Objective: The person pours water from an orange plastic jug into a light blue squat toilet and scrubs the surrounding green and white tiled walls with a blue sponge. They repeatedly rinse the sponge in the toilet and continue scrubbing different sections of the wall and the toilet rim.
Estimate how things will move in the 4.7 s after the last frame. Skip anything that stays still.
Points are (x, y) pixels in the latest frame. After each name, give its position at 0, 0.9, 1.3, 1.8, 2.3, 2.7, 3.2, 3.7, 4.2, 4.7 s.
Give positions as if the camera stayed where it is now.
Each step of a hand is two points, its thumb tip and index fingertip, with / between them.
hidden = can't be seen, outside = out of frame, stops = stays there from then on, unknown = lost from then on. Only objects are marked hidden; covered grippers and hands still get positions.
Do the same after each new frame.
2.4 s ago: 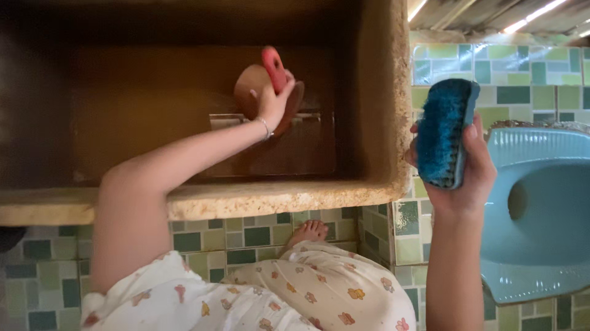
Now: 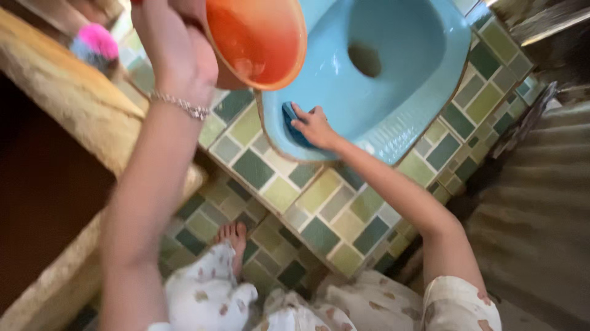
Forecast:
orange plastic water dipper: hidden (268, 8) (277, 3) (276, 5) (281, 7) outside outside outside outside (323, 5)
blue scrub brush: (295, 125) (293, 120) (295, 87) (288, 103) (331, 27) outside (330, 63) (317, 125) (405, 53) (309, 135)
right hand: (293, 124)/(294, 104) (296, 136)/(287, 108) (299, 105)/(291, 76) (287, 119)/(289, 83) (326, 18)/(339, 7) (337, 0)/outside (316, 37)/(327, 23) (327, 129)/(311, 113) (408, 66)/(400, 55) (316, 149)/(303, 135)

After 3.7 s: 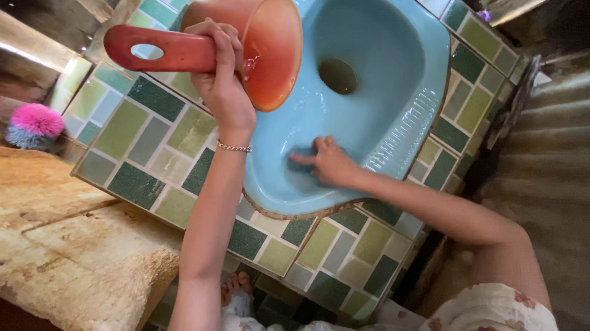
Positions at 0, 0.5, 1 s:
orange plastic water dipper: (251, 50) (281, 64) (283, 76)
blue scrub brush: (302, 161) (382, 61) (297, 180)
left hand: (224, 39)/(220, 36) (260, 53)/(257, 55) (260, 57)/(259, 60)
right hand: (315, 162)/(294, 150) (388, 74)/(377, 62) (308, 195)/(290, 182)

